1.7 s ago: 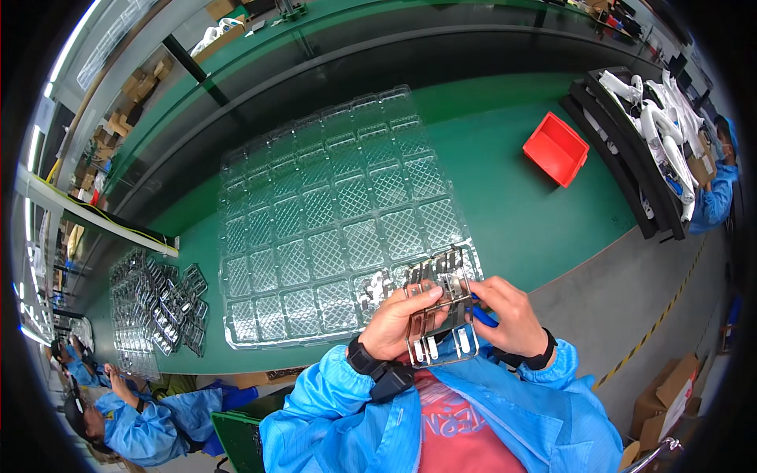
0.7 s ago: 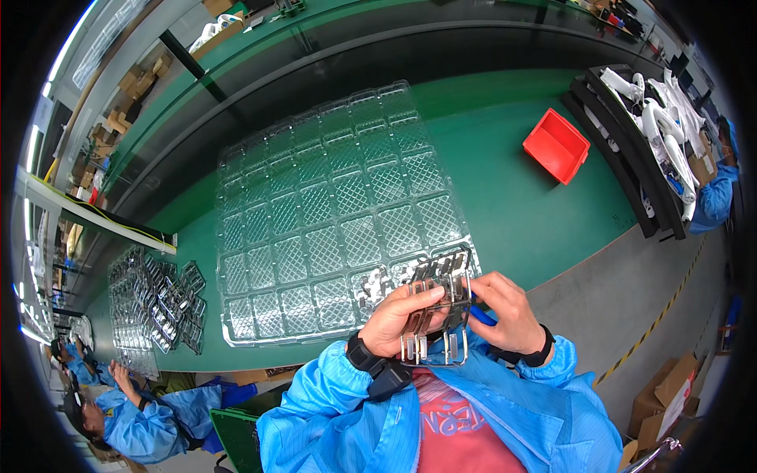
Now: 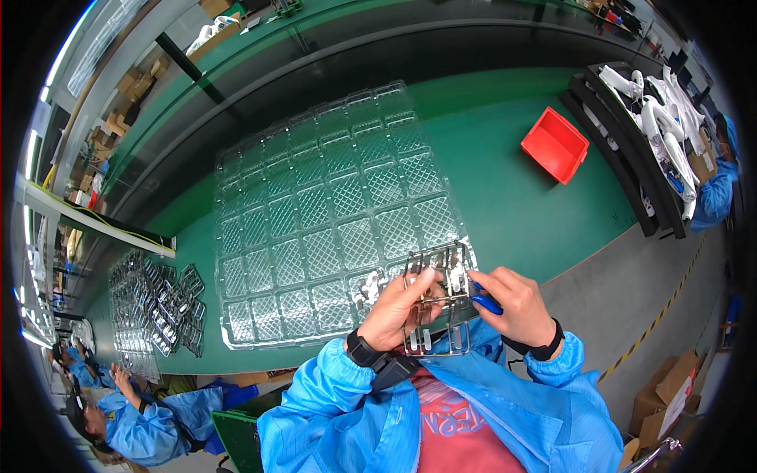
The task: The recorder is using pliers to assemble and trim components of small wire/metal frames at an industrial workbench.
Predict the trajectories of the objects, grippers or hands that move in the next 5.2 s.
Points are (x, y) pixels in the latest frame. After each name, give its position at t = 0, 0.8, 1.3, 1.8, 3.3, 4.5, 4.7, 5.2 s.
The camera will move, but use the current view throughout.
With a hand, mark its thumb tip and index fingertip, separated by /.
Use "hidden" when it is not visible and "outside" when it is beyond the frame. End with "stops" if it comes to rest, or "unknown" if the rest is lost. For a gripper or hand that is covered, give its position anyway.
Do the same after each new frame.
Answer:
chrome wire frame: (438, 300) (445, 325) (443, 322) (381, 313) (385, 318) (407, 352) (425, 348) (440, 343)
blue-handled pliers: (483, 300) (478, 306) (479, 301) (499, 285) (438, 314) (422, 335) (426, 329) (444, 325)
left hand: (428, 272)/(440, 279) (433, 287)/(441, 293) (436, 284)/(442, 292) (350, 281)/(364, 293) (348, 307)/(360, 300) (367, 310)/(381, 319) (384, 307)/(402, 311) (400, 301)/(416, 311)
right hand: (484, 306)/(476, 274) (470, 310)/(469, 276) (475, 306)/(470, 277) (493, 290)/(493, 259) (424, 332)/(422, 295) (409, 348)/(403, 319) (424, 341)/(414, 307) (441, 331)/(432, 300)

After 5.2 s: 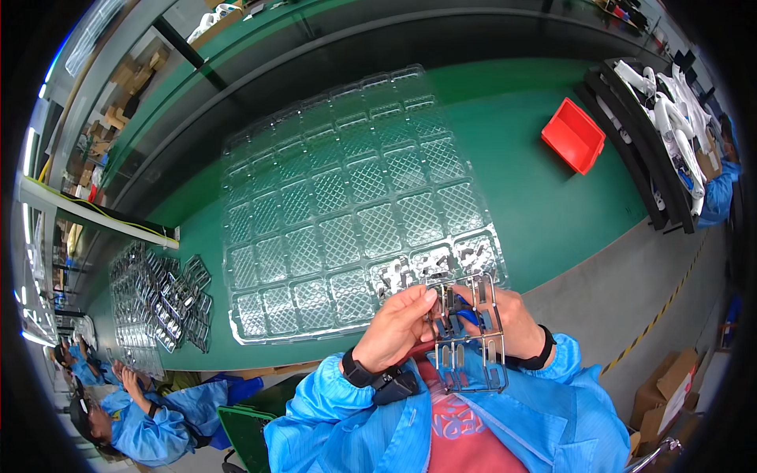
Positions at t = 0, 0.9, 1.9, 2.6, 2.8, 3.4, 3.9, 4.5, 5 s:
chrome wire frame: (467, 333) (463, 322) (458, 339) (461, 329) (459, 325) (462, 306) (459, 295) (465, 292) (465, 281)
blue-handled pliers: (470, 315) (471, 323) (468, 338) (472, 327) (471, 323) (473, 307) (472, 321) (474, 320) (474, 309)
left hand: (426, 291)/(442, 300) (416, 281)/(425, 302) (422, 286)/(428, 310) (431, 314)/(435, 321) (430, 309)/(434, 318) (431, 289)/(440, 297) (429, 293)/(428, 297) (431, 306)/(436, 314) (436, 298)/(439, 307)
right hand: (466, 321)/(458, 289) (470, 331)/(458, 299) (465, 347)/(450, 315) (473, 329)/(459, 299) (470, 329)/(458, 296) (473, 315)/(463, 283) (470, 328)/(462, 299) (473, 321)/(466, 298) (480, 313)/(469, 290)

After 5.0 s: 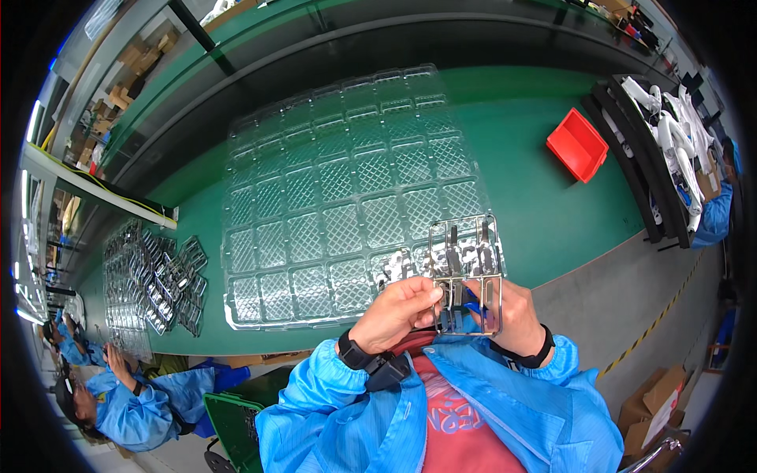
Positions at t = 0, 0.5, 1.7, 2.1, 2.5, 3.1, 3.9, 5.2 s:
chrome wire frame: (466, 277) (458, 267) (458, 269) (467, 265) (471, 267) (451, 266) (352, 361) (355, 309)
blue-handled pliers: (473, 305) (477, 318) (475, 326) (478, 321) (477, 320) (497, 306) (409, 350) (516, 221)
left hand: (436, 291)/(439, 301) (427, 276)/(436, 288) (425, 279)/(436, 291) (433, 299)/(436, 306) (436, 299)/(437, 305) (410, 291)/(418, 284) (312, 343)/(324, 323) (304, 294)/(337, 298)
right hand: (478, 309)/(470, 285) (473, 321)/(464, 288) (469, 328)/(459, 298) (476, 321)/(465, 291) (476, 321)/(464, 292) (501, 311)/(495, 282) (398, 364)/(385, 337) (517, 226)/(521, 205)

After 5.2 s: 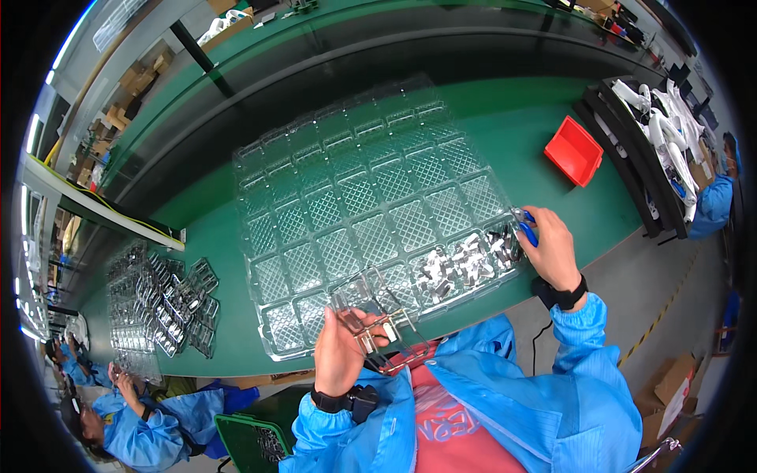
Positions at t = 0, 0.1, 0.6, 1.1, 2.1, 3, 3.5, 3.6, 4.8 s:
chrome wire frame: (380, 322) (385, 312) (412, 295) (393, 294) (390, 274) (386, 277) (383, 288) (386, 291) (401, 294)
blue-handled pliers: (526, 228) (533, 233) (465, 299) (467, 297) (442, 318) (443, 316) stops
left hand: (328, 311)/(361, 312) (349, 302)/(371, 303) (403, 295)/(404, 285) (394, 302)/(385, 277) (395, 304)/(397, 305) (395, 306)/(397, 311) (380, 304)/(391, 296) (387, 309)/(396, 302) (395, 303)/(402, 311)
right hand: (527, 233)/(530, 213) (528, 241)/(532, 217) (460, 307)/(453, 279) (448, 311)/(446, 284) (435, 327)/(426, 297) (443, 322)/(428, 298) (445, 316)/(433, 289) stops

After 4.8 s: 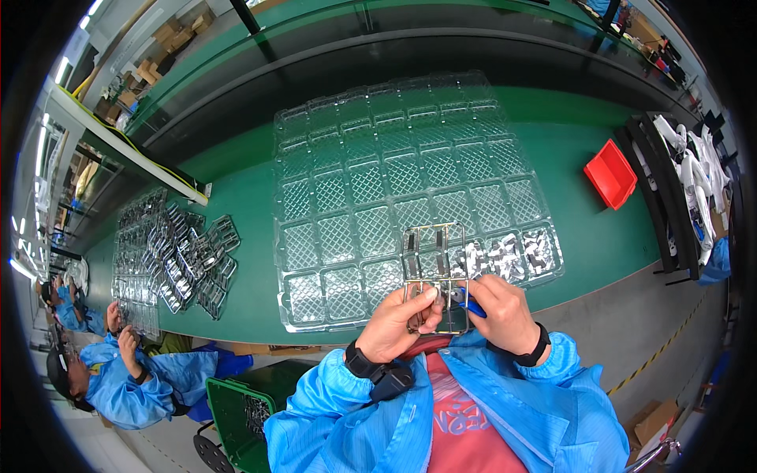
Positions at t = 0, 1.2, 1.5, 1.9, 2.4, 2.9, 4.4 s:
chrome wire frame: (435, 280) (433, 303) (432, 308) (431, 309) (432, 299) (435, 321) (450, 326)
left hand: (428, 288)/(434, 298) (428, 292)/(433, 297) (428, 294)/(437, 305) (430, 291)/(438, 308) (404, 274)/(426, 275) (423, 287)/(428, 288) (416, 289)/(422, 294)

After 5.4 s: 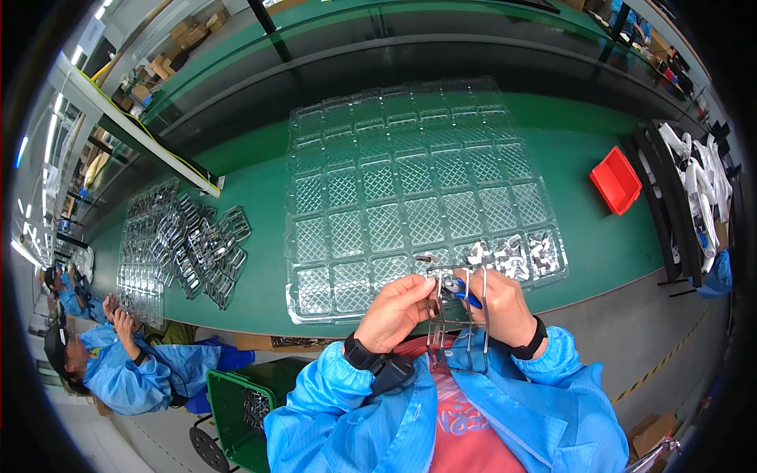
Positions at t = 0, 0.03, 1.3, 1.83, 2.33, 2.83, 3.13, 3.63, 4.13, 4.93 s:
chrome wire frame: (457, 319) (458, 317) (487, 306) (477, 285) (475, 285) (455, 277) (458, 273) (463, 279) (466, 275) (454, 261)
blue-handled pliers: (465, 293) (465, 293) (492, 308) (487, 290) (485, 292) (473, 294) (474, 307) (472, 310) (476, 305) (475, 304)
left hand: (427, 281)/(434, 287) (427, 279)/(433, 286) (449, 263)/(462, 256) (449, 271)/(452, 279) (449, 275)/(450, 284) (434, 276)/(437, 280) (429, 275)/(436, 277) (432, 281)/(440, 284) (433, 282)/(441, 286) (426, 277)/(433, 285)
right hand: (467, 303)/(461, 276) (468, 301)/(462, 274) (481, 308)/(477, 285) (484, 289)/(479, 263) (480, 290)/(474, 264) (475, 299)/(473, 275) (469, 313)/(465, 284) (466, 318)/(462, 288) (477, 312)/(470, 284) (476, 309)/(469, 280)

